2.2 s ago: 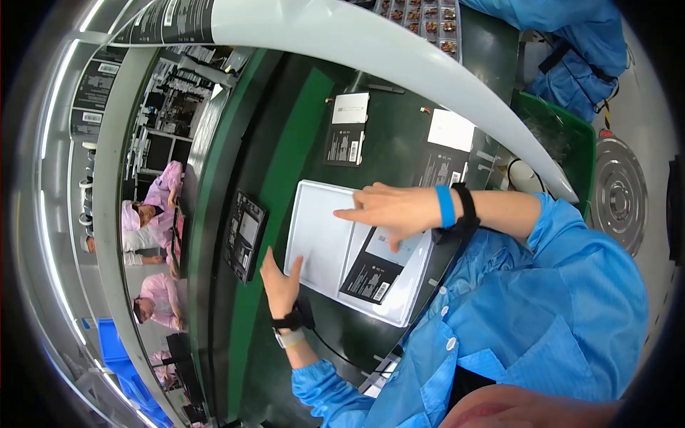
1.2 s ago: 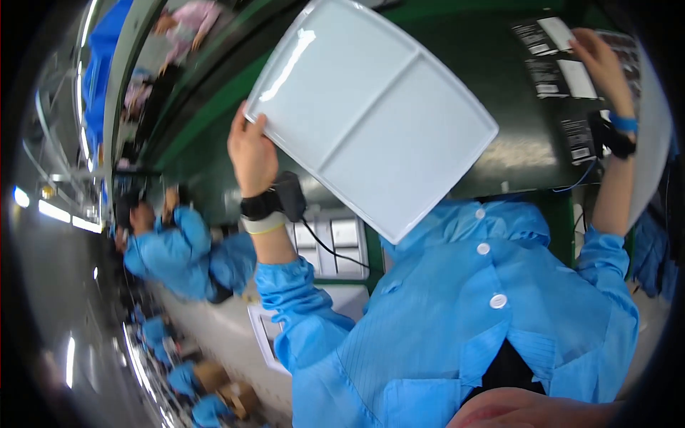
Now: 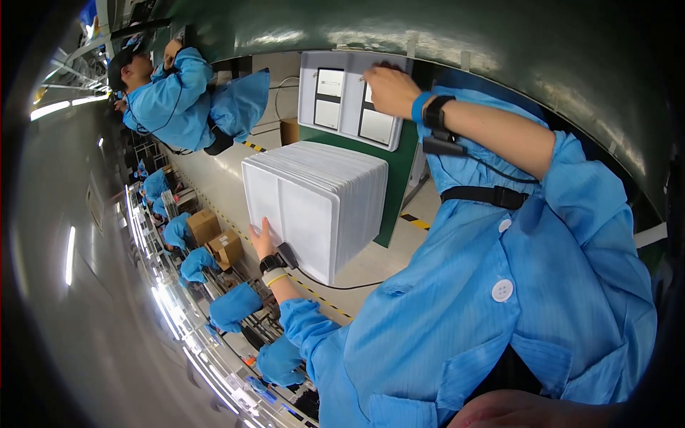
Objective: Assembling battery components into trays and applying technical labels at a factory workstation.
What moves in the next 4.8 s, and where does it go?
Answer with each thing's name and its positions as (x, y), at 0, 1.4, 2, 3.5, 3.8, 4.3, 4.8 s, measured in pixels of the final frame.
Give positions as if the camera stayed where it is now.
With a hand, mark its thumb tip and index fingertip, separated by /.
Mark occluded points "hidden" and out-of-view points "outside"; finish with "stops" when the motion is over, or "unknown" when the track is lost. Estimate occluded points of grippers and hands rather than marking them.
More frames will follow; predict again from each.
white two-compartment plastic tray: (351, 98) (342, 104) (348, 103) (615, 34) (595, 19) (597, 27) (597, 27)
flat black and white battery: (327, 98) (327, 98) (322, 98) outside outside hidden hidden
flat black and white battery: (377, 112) (377, 112) (372, 111) (604, 97) (589, 73) (596, 79) (596, 79)
left hand: (264, 216)/(251, 221) (247, 226)/(237, 231) (352, 176)/(392, 156) outside outside unknown
right hand: (372, 90)/(372, 84) (367, 94)/(359, 94) (388, 80)/(374, 81) (590, 123)/(569, 105) (614, 169)/(583, 152) unknown

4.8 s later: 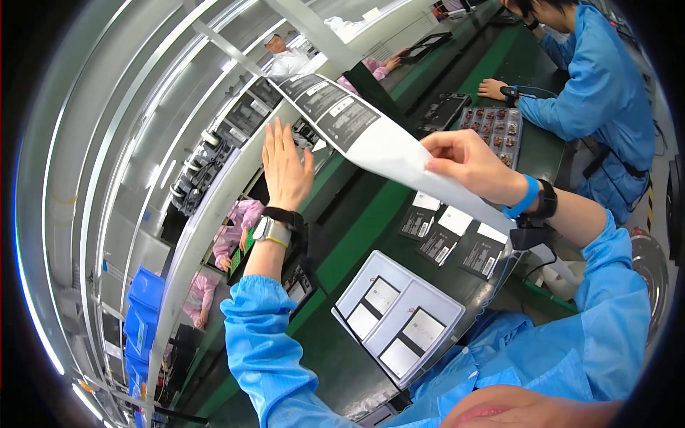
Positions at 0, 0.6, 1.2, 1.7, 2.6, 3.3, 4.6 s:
flat black and white battery: (371, 308) (371, 308) (371, 308) (371, 308) (371, 308) (371, 308) (381, 294)
long white backing strip with black labels: (401, 158) (435, 245) (432, 239) (423, 246) (429, 245) (459, 187) (459, 187)
black barcode label: (348, 123) (408, 207) (395, 202) (401, 217) (407, 214) (388, 304) (394, 270)
black barcode label: (319, 100) (360, 154) (361, 160) (382, 175) (392, 176) hidden hidden
left hand: (305, 149)/(286, 123) (318, 170)/(290, 143) (393, 226)/(337, 210) (404, 254)/(396, 241) (399, 244)/(402, 235) (368, 314)/(371, 310) (387, 322)/(370, 298)
right hand: (425, 166)/(412, 157) (479, 242)/(481, 237) (438, 221)/(435, 217) (416, 250)/(406, 246) (420, 244)/(411, 241) (414, 274)/(407, 268) (404, 260)/(408, 258)

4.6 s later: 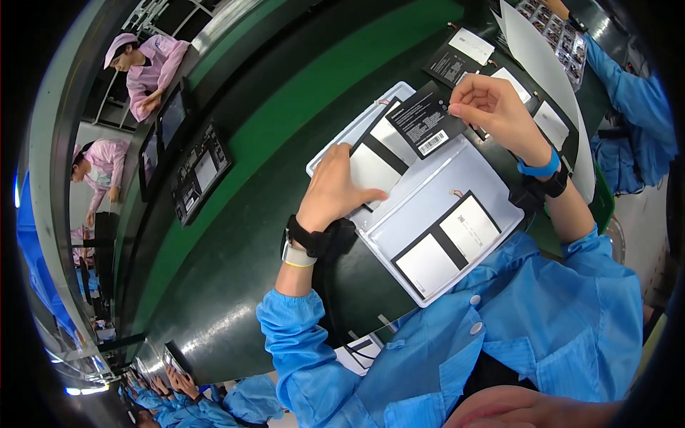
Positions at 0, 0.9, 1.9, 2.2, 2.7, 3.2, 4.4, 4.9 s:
black barcode label: (427, 120) (373, 163) stops
left hand: (382, 199)/(355, 156) (371, 221)/(356, 189) unknown
right hand: (452, 110)/(456, 109) (396, 144)/(397, 146) (399, 153)/(404, 152) (399, 154)/(405, 153) (400, 153)/(406, 153) (399, 154)/(403, 153) (402, 184)/(377, 138) (426, 202)/(399, 155)

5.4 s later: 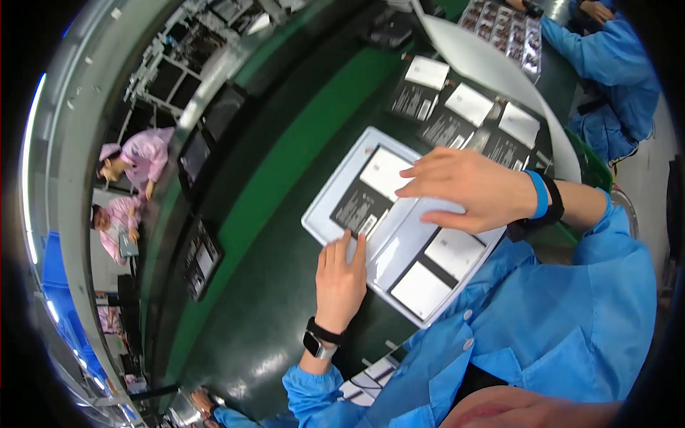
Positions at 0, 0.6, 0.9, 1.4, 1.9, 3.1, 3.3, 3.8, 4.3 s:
flat black and white battery: (438, 272) (438, 272) (438, 272) (438, 272) (438, 272) (437, 256) (428, 240) (431, 231) (431, 231)
long white backing strip with black labels: (482, 59) (448, 48) (462, 91) (431, 59) (488, 129) stops
black barcode label: hidden (398, 11) outside (358, 35) (431, 212) (445, 202) (456, 203) (447, 260) (430, 245)
left hand: (358, 261)/(363, 236) (409, 164)/(415, 125) (467, 76)/(459, 33) (314, 37)/(313, 38) (413, 248)/(424, 237) (430, 291)/(398, 252) (428, 277)/(398, 235) (435, 290)/(423, 278) (422, 291)/(413, 276)
right hand: (431, 210)/(413, 189) (453, 54)/(456, 47) (482, 68)/(485, 54) (482, 65)/(469, 35) (460, 174)/(442, 164) (472, 193)/(477, 188) (478, 192)/(483, 187) (460, 243)/(465, 238) (445, 229)/(451, 228)

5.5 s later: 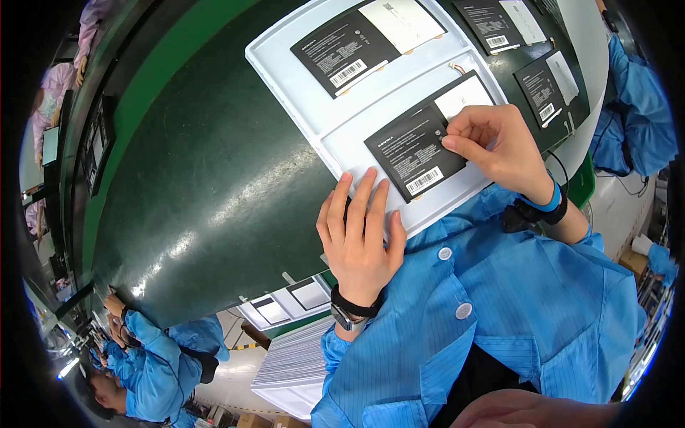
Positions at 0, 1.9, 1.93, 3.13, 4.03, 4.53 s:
black barcode label: hidden (412, 147) (413, 146) (411, 164) stops

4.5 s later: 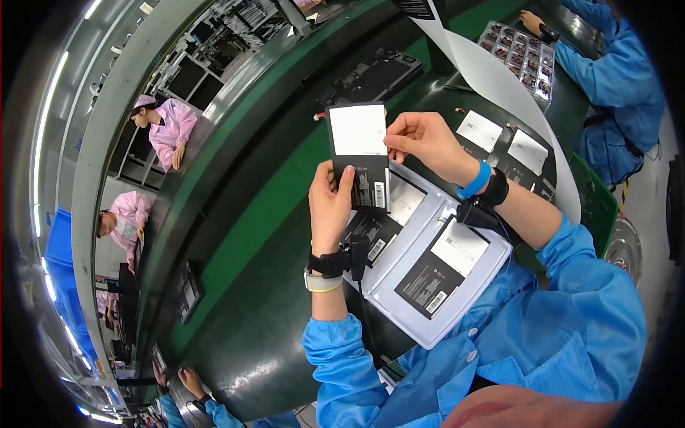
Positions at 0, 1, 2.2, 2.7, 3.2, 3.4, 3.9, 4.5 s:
flat black and white battery: (360, 156) (364, 165) (344, 159) (335, 163) (314, 170) (307, 175) (296, 192) (332, 189)
tan adhesive liner strips: hidden hidden hidden hidden (370, 152) (349, 178) (476, 148) hidden
left hand: (348, 166)/(349, 167) (371, 166)/(350, 160) (372, 157)/(337, 149) (350, 153)/(330, 148) (304, 157)/(319, 143) (307, 160)/(309, 154) (245, 195)/(301, 148) (317, 186)/(327, 143)
right hand: (385, 140)/(382, 141) (397, 125)/(389, 119) (378, 168)/(372, 162) (374, 177)/(369, 172) (388, 143)/(384, 140) (374, 194)/(370, 186) (510, 150)/(510, 136) (586, 203)/(587, 203)

